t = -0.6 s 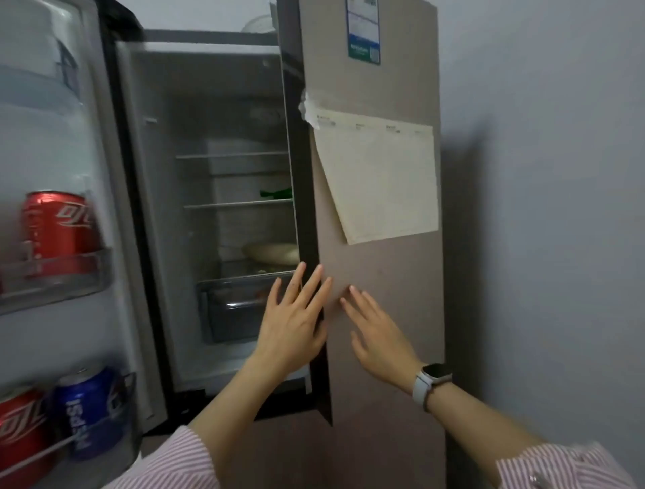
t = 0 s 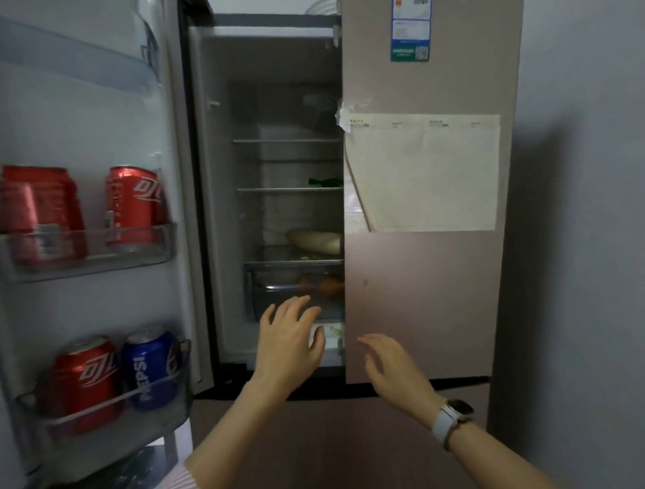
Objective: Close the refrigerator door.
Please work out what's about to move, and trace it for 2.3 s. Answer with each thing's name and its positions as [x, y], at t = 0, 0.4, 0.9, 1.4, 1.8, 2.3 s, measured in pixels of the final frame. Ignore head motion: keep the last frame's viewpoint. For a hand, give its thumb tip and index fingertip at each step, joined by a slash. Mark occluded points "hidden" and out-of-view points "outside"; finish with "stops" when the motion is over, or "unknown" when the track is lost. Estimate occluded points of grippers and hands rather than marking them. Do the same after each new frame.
refrigerator door with can shelves and torn papers: [93, 207] [93, 207] [84, 213] [208, 221] [249, 203] [260, 203]
left hand: [322, 328]/[319, 310] [71, 415]/[78, 393] [2, 439]/outside [217, 407]/[190, 358] [282, 344]/[260, 276] [304, 346]/[293, 268]
right hand: [365, 354]/[356, 333] [177, 401]/[168, 378] [183, 405]/[181, 380] [299, 362]/[298, 325] [295, 350]/[300, 293] [331, 349]/[326, 281]

